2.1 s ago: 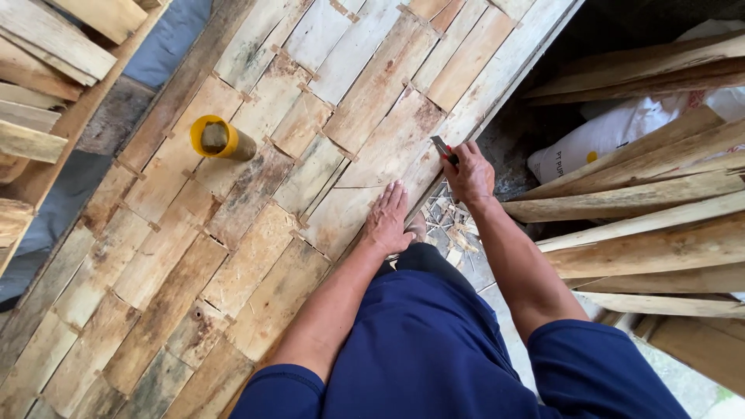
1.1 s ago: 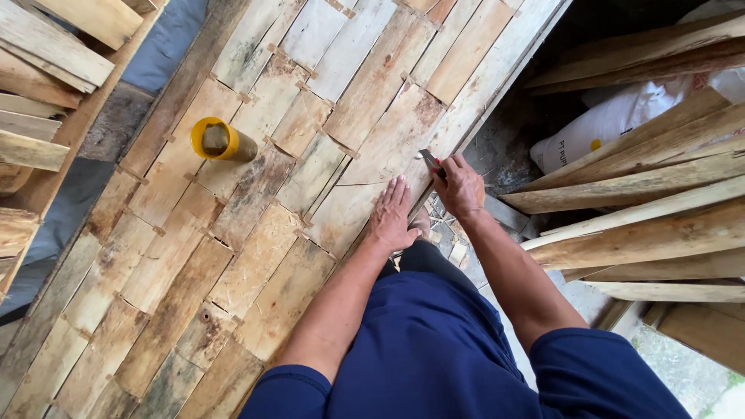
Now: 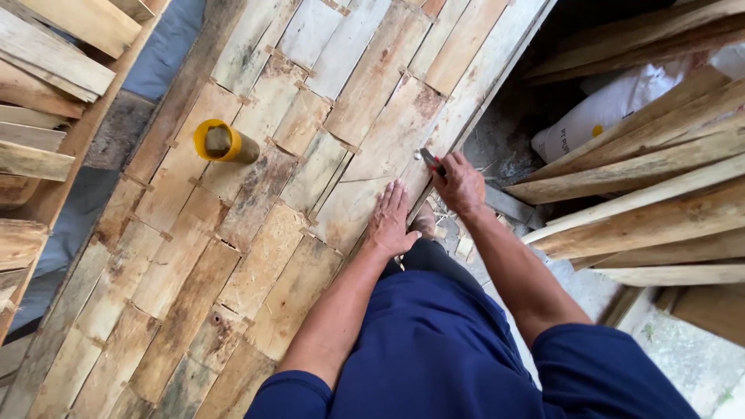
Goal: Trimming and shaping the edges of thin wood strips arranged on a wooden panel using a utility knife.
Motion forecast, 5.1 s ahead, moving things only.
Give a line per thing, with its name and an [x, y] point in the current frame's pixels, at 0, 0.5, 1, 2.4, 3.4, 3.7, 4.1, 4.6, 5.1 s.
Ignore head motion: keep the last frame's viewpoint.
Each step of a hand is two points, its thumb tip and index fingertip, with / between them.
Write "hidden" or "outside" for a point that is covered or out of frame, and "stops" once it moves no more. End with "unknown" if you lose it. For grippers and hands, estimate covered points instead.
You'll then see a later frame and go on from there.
red utility knife: [433, 163] [437, 151] [431, 168] [425, 174] [430, 168] [425, 156] [451, 181] [436, 196] [416, 183]
left hand: [417, 232]/[402, 183] [417, 234]/[403, 185] [417, 234]/[403, 185] [417, 236]/[403, 188] [416, 234]/[403, 191] [416, 230]/[407, 189] [393, 175]/[402, 159] [400, 156]/[400, 161] [402, 160]/[402, 161]
right hand: [431, 172]/[440, 167] [437, 166]/[444, 160] [431, 175]/[437, 167] [423, 183]/[431, 174] [427, 180]/[436, 175] [415, 166]/[431, 154] [451, 185]/[450, 181] [434, 206]/[440, 195] [420, 190]/[422, 182]

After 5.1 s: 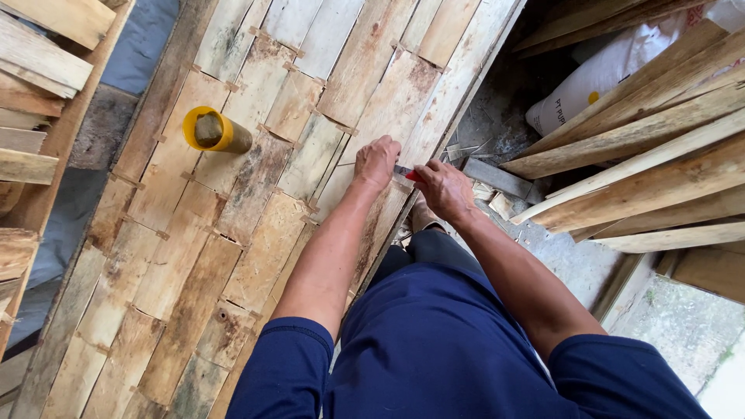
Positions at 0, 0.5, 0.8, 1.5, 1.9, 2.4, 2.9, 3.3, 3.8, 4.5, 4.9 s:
red utility knife: [410, 175] [428, 169] [463, 160] [490, 163] [463, 164] [465, 151] [401, 152] [379, 144] [379, 138] [378, 144] [412, 138]
left hand: [394, 152]/[394, 154] [388, 150]/[392, 152] [435, 167]/[431, 168] [392, 173]/[361, 149] [394, 175]/[361, 148] [396, 178]/[363, 149] [390, 185]/[359, 157] [385, 186]/[365, 160] [386, 189]/[363, 157] stops
right hand: [414, 182]/[416, 174] [427, 177]/[430, 164] [446, 158]/[447, 165] [478, 163]/[483, 166] [451, 168]/[458, 168] [454, 157]/[458, 160] [399, 163]/[403, 140] [379, 155]/[378, 138] [380, 150]/[381, 132] [380, 152]/[381, 143] [405, 148]/[413, 132]

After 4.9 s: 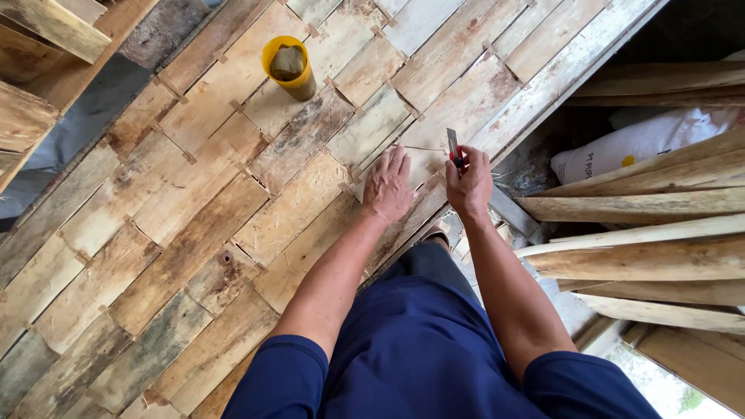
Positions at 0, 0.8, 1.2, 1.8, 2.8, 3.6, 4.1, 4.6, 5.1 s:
red utility knife: [458, 155] [447, 157] [404, 166] [431, 167] [442, 155] [398, 182] [386, 187] [380, 160] [372, 171]
left hand: [415, 193]/[403, 153] [411, 189]/[386, 164] [384, 202]/[374, 180] [384, 197]/[381, 166] [423, 202]/[398, 200] [442, 198]/[409, 187] [441, 195]/[397, 185] [438, 191]/[394, 183] [436, 190]/[392, 186]
right hand: [448, 162]/[461, 149] [433, 165]/[447, 157] [403, 178]/[413, 170] [422, 175]/[429, 165] [429, 147]/[423, 146] [406, 183]/[391, 181] [391, 186]/[384, 185] [381, 171]/[368, 158] [376, 178]/[367, 170]

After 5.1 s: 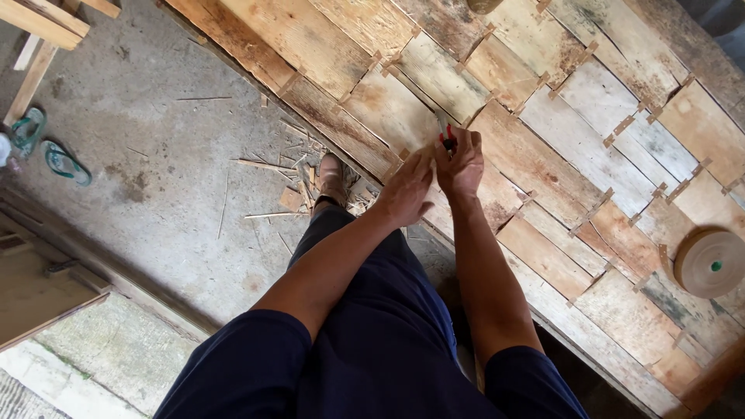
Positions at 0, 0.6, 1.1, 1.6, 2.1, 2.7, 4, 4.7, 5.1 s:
left hand: [430, 207]/[427, 160] [407, 147]/[417, 133] [409, 155]/[423, 121] [408, 154]/[421, 118] [407, 159]/[417, 122] stops

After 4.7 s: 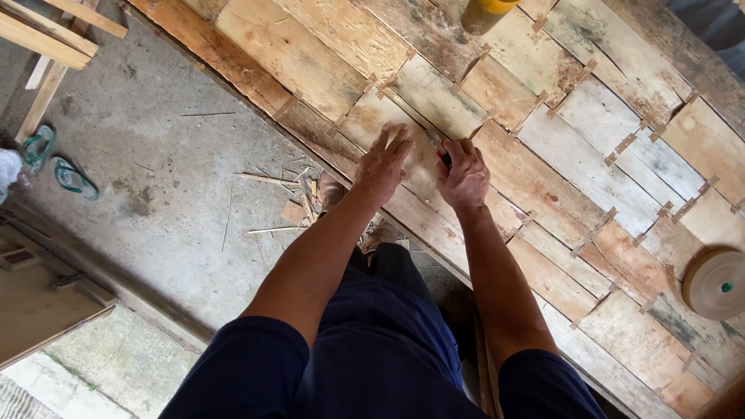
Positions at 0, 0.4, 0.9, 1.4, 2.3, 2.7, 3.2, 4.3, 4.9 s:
red utility knife: [442, 154] [441, 151] [440, 151] [440, 156] [444, 154] [440, 157] [443, 170] [446, 172] [445, 180]
right hand: [440, 163]/[444, 142] [444, 162]/[444, 142] [444, 161]/[442, 148] [446, 167]/[444, 150] [446, 163]/[445, 148] [444, 166]/[444, 151] [446, 178]/[443, 163] [447, 178]/[443, 162] [448, 188]/[445, 173]

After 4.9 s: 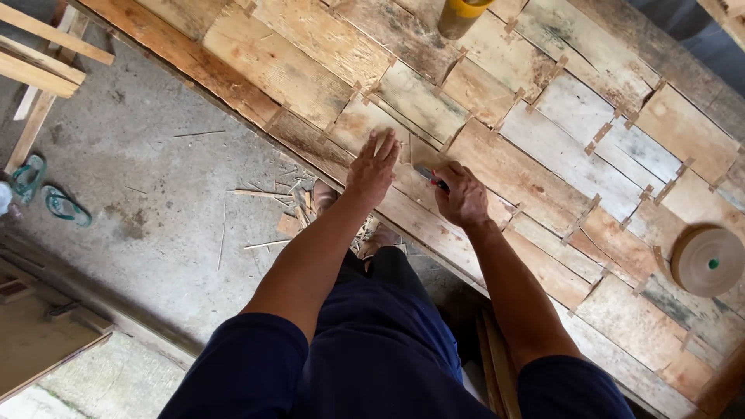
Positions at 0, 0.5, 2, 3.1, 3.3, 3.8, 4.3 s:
red utility knife: [435, 179] [430, 172] [462, 197] [408, 180] [412, 154] [418, 168] [396, 217]
left hand: [393, 175]/[397, 140] [392, 178]/[397, 143] [410, 159]/[412, 144] [281, 186]/[279, 182] [336, 179]/[329, 157] [378, 185]/[379, 149] [403, 165]/[403, 134]
right hand: [439, 187]/[435, 172] [437, 180]/[433, 165] [450, 202]/[461, 200] [409, 181]/[409, 174] [401, 159]/[412, 160] [418, 164]/[420, 175] [393, 224]/[389, 217]

